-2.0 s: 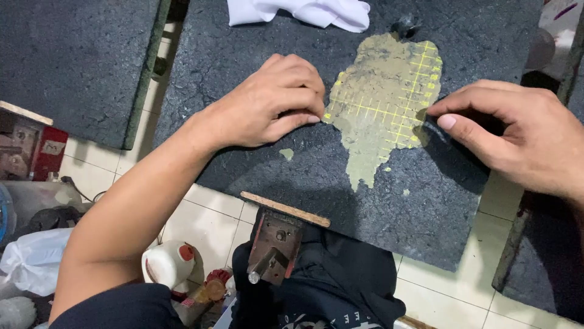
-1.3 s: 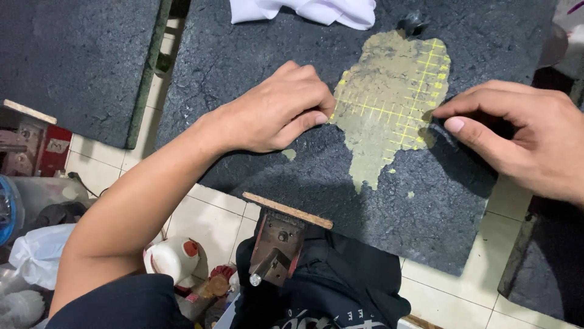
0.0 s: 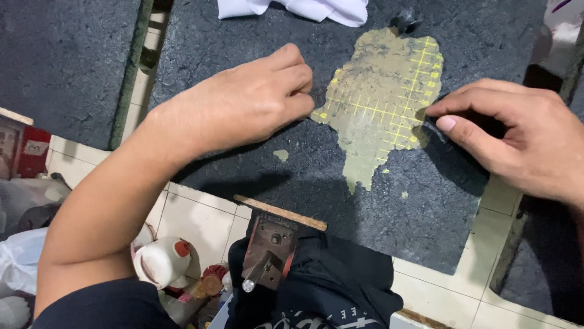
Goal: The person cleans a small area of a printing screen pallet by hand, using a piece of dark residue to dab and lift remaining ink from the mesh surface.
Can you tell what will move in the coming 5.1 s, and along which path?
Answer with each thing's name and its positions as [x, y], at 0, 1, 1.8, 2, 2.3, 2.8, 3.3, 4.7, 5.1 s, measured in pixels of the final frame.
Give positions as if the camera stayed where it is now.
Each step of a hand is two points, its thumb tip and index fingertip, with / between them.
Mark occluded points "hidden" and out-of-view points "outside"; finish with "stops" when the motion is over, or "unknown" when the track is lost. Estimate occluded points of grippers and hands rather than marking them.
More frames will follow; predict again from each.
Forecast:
small dark lump of ink residue: [404, 20] hidden [416, 21] [448, 29] [449, 55] [457, 74] [451, 76] [445, 59] [421, 2]
left hand: [288, 95]/[283, 108] outside [408, 28]/[423, 10] [433, 46]/[458, 17] [434, 64]/[459, 45] [450, 81]/[467, 76] [451, 84]/[444, 89] [464, 69]/outside [437, 21]/[430, 1]
right hand: [443, 122]/[431, 113] [463, 70]/[467, 72] [462, 75]/[458, 74] [473, 71]/[471, 70] [482, 68]/[478, 72] [466, 79]/[468, 82] [458, 84]/[462, 90] [446, 109]/[463, 47] [468, 95]/[460, 57]

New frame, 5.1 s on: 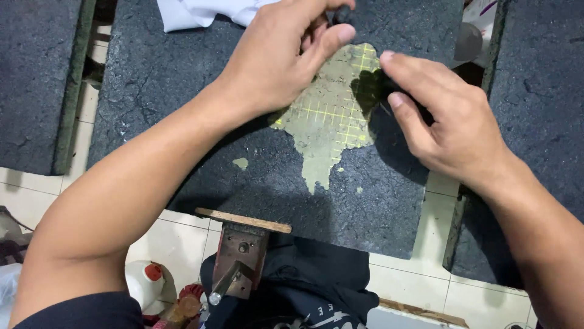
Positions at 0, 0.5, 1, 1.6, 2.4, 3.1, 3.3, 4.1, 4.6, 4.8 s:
small dark lump of ink residue: [341, 15] [337, 28] [333, 38] [333, 38] hidden hidden hidden [326, 22] [384, 72] [388, 84]
left hand: [354, 32]/[351, 13] [327, 50]/outside [356, 144]/[371, 88] [338, 119]/[341, 120] [395, 77]/[383, 75] [410, 48]/[407, 57] [445, 39]/[446, 37] [337, 34]/[345, 21] [382, 79]/[387, 60] [385, 93]/[385, 51]
right hand: [396, 95]/[385, 62] [390, 127]/[368, 98] [392, 123]/[389, 119] [399, 67]/[390, 60] [466, 31]/[455, 34] [465, 26]/[456, 30] [455, 38]/[445, 44] [428, 59]/[417, 59] [399, 101]/[388, 64] [385, 113]/[392, 80]

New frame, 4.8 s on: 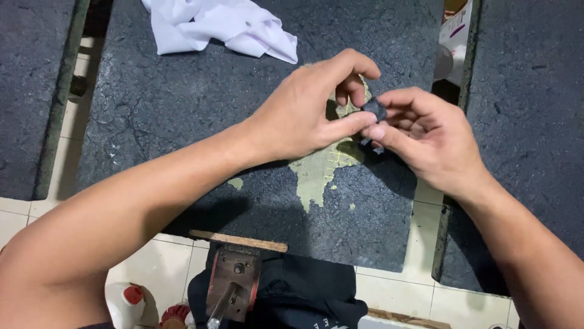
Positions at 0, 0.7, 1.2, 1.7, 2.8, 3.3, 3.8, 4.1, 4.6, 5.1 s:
small dark lump of ink residue: [374, 111] [373, 139] [391, 104] [371, 98] hidden hidden [328, 44] stops
left hand: [372, 120]/[371, 83] [369, 151]/[379, 103] [367, 81]/[369, 74] [366, 116]/[396, 71] [342, 86]/[349, 49] [324, 54]/[325, 57] [334, 106]/[340, 93] [337, 122]/[358, 85] [338, 131]/[347, 104] [335, 131]/[348, 105]
right hand: [371, 136]/[377, 105] [375, 157]/[368, 133] [395, 121]/[383, 88] [379, 95]/[385, 82] [369, 139]/[361, 125] [365, 129]/[361, 124] [368, 124]/[372, 127] [370, 138]/[362, 121] [366, 128]/[369, 126] [369, 134]/[365, 120]

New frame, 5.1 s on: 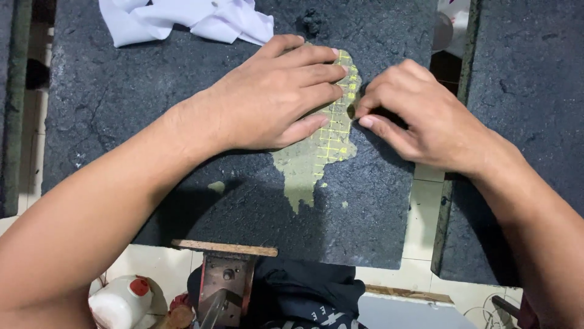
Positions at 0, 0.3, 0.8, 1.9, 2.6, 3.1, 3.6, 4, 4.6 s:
left hand: [324, 123]/[337, 92] [327, 123]/[338, 93] [325, 124]/[334, 94] [335, 132]/[346, 101] [345, 155]/[358, 137] [345, 155]/[359, 138] [344, 152]/[357, 134] [345, 152]/[355, 137] [347, 155]/[358, 139]
right hand: [362, 124]/[357, 108] [362, 122]/[358, 115] [358, 118]/[359, 115] [364, 127]/[377, 119] [388, 99]/[368, 97] [370, 109]/[368, 106] [378, 110]/[366, 98] [374, 110]/[360, 104] [372, 113]/[360, 108]

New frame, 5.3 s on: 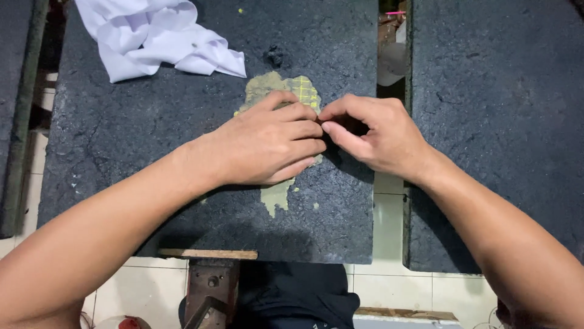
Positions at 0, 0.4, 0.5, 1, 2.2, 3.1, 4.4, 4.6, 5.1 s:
small dark lump of ink residue: [273, 57] [273, 57] [273, 57] hidden [309, 112] hidden hidden hidden [286, 76]
left hand: [314, 161]/[322, 147] [318, 162]/[327, 146] [318, 162]/[326, 147] [287, 103]/[286, 53] [309, 127]/[320, 67] [320, 138]/[329, 112] [292, 107]/[300, 74] [298, 116]/[308, 89] [290, 125]/[295, 112]
right hand: [325, 126]/[322, 119] [328, 119]/[335, 117] [328, 119]/[335, 116] [338, 115]/[329, 115] [334, 103]/[330, 98] [331, 118]/[330, 114] [295, 178]/[292, 168] [298, 173]/[303, 168] [301, 169]/[307, 167]

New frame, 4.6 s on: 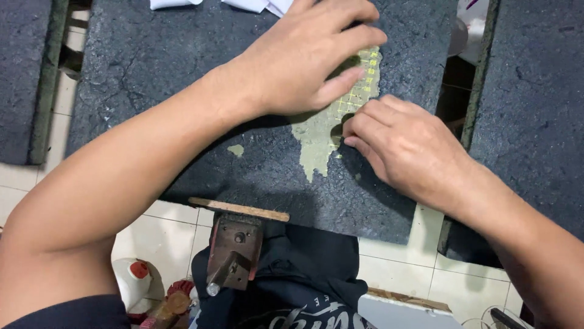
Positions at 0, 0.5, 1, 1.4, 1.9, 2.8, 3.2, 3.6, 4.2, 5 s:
left hand: [359, 73]/[378, 41] [349, 83]/[357, 68] [347, 94]/[354, 79] [347, 94]/[356, 80] [341, 102]/[349, 83] [340, 109]/[347, 86] [327, 126]/[334, 107] [344, 132]/[334, 143] [338, 129]/[338, 139] [347, 141]/[334, 140]
right hand: [346, 138]/[352, 134] [349, 135]/[356, 134] [354, 136]/[351, 126] [349, 140]/[355, 137] [354, 137]/[357, 136] [354, 142]/[355, 136] [356, 141]/[358, 140] [362, 141]/[368, 145] [386, 113]/[379, 112] [354, 145]/[357, 139]

